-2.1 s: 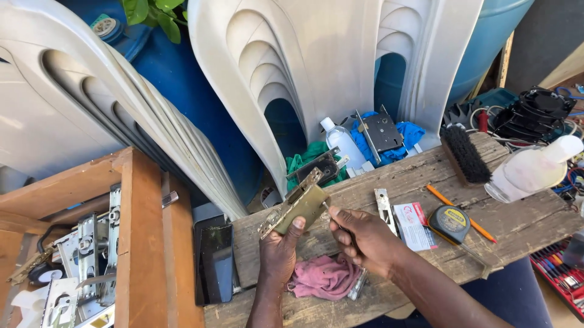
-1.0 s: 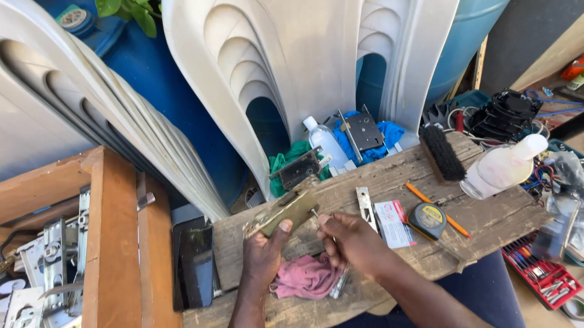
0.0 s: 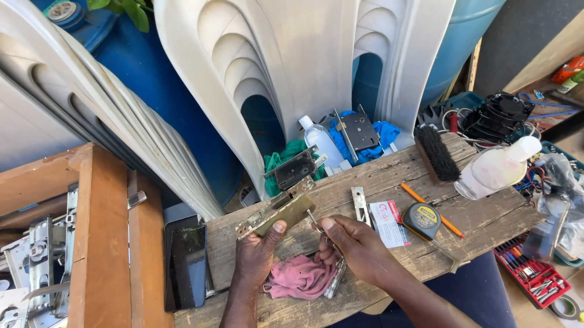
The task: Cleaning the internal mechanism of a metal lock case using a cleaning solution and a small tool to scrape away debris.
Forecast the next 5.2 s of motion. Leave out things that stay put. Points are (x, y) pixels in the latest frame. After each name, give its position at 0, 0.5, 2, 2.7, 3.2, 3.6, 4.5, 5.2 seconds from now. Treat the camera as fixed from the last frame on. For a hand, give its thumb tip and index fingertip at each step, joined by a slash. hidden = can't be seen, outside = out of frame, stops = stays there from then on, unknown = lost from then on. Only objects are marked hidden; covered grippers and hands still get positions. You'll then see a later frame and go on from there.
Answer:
brass mortise lock case: (279, 213) (282, 211) (298, 215) stops
silver lock faceplate: (360, 209) (366, 226) (292, 211) (288, 208) (290, 210) (286, 211) (288, 208) (291, 210)
left hand: (282, 221)/(287, 221) (286, 222)/(287, 209) (294, 226)/(291, 221) (292, 224)/(293, 208) (295, 226)/(297, 212) (294, 224)/(295, 208) (295, 224)/(295, 210) (298, 225)/(299, 210)
right hand: (326, 222)/(311, 225) (358, 203)/(369, 193) (307, 187)/(314, 177) (308, 188)/(319, 176) (310, 192)/(319, 183) (321, 199)/(308, 186) (329, 201)/(313, 187) (338, 196)/(316, 192)

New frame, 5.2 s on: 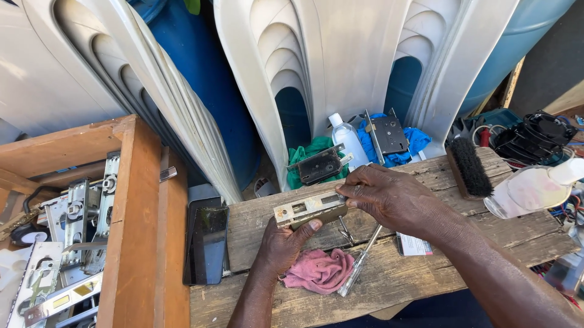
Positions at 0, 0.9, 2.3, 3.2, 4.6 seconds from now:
brass mortise lock case: (315, 211) (320, 216) (309, 209) (300, 204) (293, 202)
silver lock faceplate: (314, 205) (318, 208) (307, 203) (295, 198) (289, 197)
bunch of metal keys: (345, 231) (344, 235) (336, 226) (328, 214) (321, 210)
left hand: (319, 221)/(320, 207) (319, 222)/(324, 213) (310, 222)/(305, 189) (291, 206)/(290, 183) (289, 204)/(279, 192)
right hand: (362, 198)/(340, 191) (343, 218)/(325, 192) (333, 200)/(326, 180) (328, 220)/(335, 234) (320, 216)/(333, 226)

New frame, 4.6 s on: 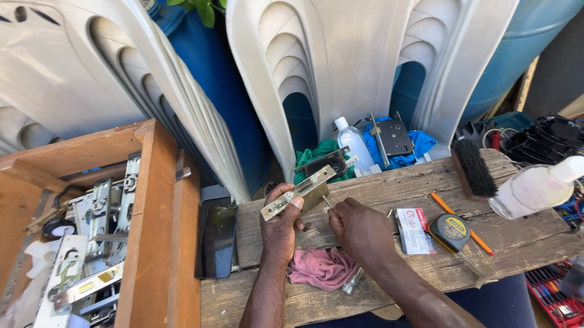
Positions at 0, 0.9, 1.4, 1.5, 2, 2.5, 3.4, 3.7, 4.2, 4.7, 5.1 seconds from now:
bunch of metal keys: (329, 206) (332, 206) (335, 213) (334, 212) (338, 218) (333, 212) (333, 213) (331, 211) (330, 215) (333, 216) (327, 204)
right hand: (329, 211)/(341, 221) (338, 210)/(340, 221) (339, 202)/(341, 224) (337, 205)/(338, 225) (331, 207)/(337, 221) (326, 215)/(336, 224) (325, 220)/(337, 219) (325, 218)/(336, 221) (332, 205)/(325, 221) (330, 202)/(327, 221) (326, 209)/(338, 228)

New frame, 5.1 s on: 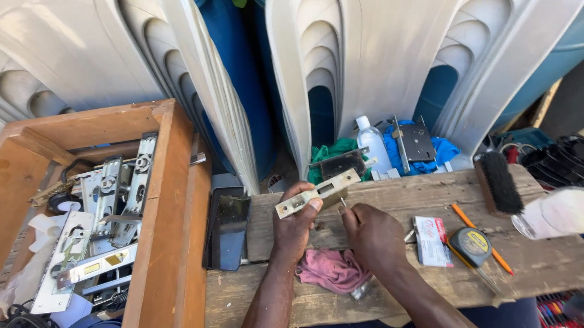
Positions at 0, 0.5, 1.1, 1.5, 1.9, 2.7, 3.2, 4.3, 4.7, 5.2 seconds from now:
brass mortise lock case: (321, 198) (320, 201) (325, 196) (327, 207) (330, 205) (337, 198) (334, 191) (329, 184) (332, 190) (326, 186)
silver lock faceplate: (318, 193) (316, 196) (322, 192) (326, 202) (329, 200) (336, 196) (333, 188) (328, 182) (331, 187) (325, 183)
bunch of metal keys: (344, 206) (347, 215) (351, 210) (363, 233) (345, 240) (357, 233) (357, 223) (355, 218) (345, 212) (342, 209)
left hand: (315, 204)/(312, 191) (312, 204)/(310, 190) (321, 205)/(318, 192) (327, 207)/(322, 191) (337, 216)/(300, 182) (338, 202)/(327, 186) (336, 197)/(328, 182) (331, 195)/(321, 182) (333, 199)/(324, 184) (328, 195)/(319, 181)
right hand: (343, 211)/(354, 231) (349, 206)/(341, 231) (340, 219)/(354, 226) (359, 200)/(361, 178) (351, 207)/(347, 186) (352, 194)/(337, 176) (352, 172)/(337, 162) (354, 198)/(352, 223) (347, 215)/(352, 220) (355, 208)/(353, 210)

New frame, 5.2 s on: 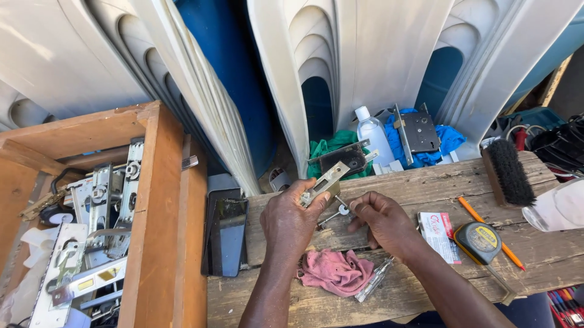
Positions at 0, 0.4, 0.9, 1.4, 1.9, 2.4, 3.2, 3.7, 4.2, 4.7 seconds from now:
brass mortise lock case: (323, 187) (328, 188) (329, 190) (328, 191) (327, 188) (329, 191) (330, 191) (335, 197) (324, 213) (325, 203)
silver lock faceplate: (322, 184) (327, 185) (328, 187) (327, 189) (326, 186) (328, 188) (329, 188) (334, 194) (323, 208) (324, 197)
bunch of metal keys: (342, 209) (350, 216) (349, 217) (342, 217) (345, 214) (347, 214) (344, 207) (353, 222) (352, 241) (340, 242)
left hand: (326, 196)/(316, 181) (329, 199)/(319, 183) (330, 201)/(320, 185) (330, 201)/(319, 185) (329, 199)/(318, 184) (331, 202)/(319, 185) (331, 202)/(319, 184) (335, 208)/(327, 188) (330, 220)/(278, 174) (316, 202)/(306, 179)
right hand: (355, 207)/(353, 209) (352, 208)/(351, 219) (351, 207)/(354, 217) (342, 211)/(353, 216) (354, 203)/(349, 221) (342, 214)/(355, 213) (348, 212)/(356, 217) (357, 198)/(361, 169) (351, 205)/(345, 190) (347, 211)/(346, 188)

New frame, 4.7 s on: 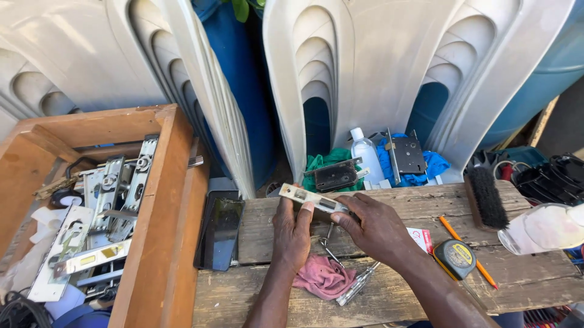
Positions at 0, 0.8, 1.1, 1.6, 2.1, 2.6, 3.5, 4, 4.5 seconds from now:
brass mortise lock case: (315, 205) (320, 200) (306, 187) (305, 202) (307, 199) (312, 200) stops
silver lock faceplate: (315, 200) (321, 194) (305, 178) (303, 193) (307, 192) (312, 193) stops
bunch of metal keys: (326, 242) (327, 246) (320, 215) (321, 222) (323, 217) (331, 217) (346, 225) (341, 224) (341, 223)
left hand: (307, 202)/(300, 182) (315, 186)/(307, 171) (297, 175)/(285, 169) (296, 190)/(266, 181) (301, 189)/(278, 181) (302, 194)/(286, 185) (299, 193)/(301, 186) (296, 196)/(296, 189) (300, 196)/(298, 190)
right hand: (334, 213)/(336, 195) (337, 230)/(344, 226) (324, 216)/(319, 227) (319, 226)/(326, 249) (319, 227)/(331, 243) (329, 229)/(331, 247) (345, 234)/(338, 251) (341, 234)/(333, 252) (340, 234)/(339, 252)

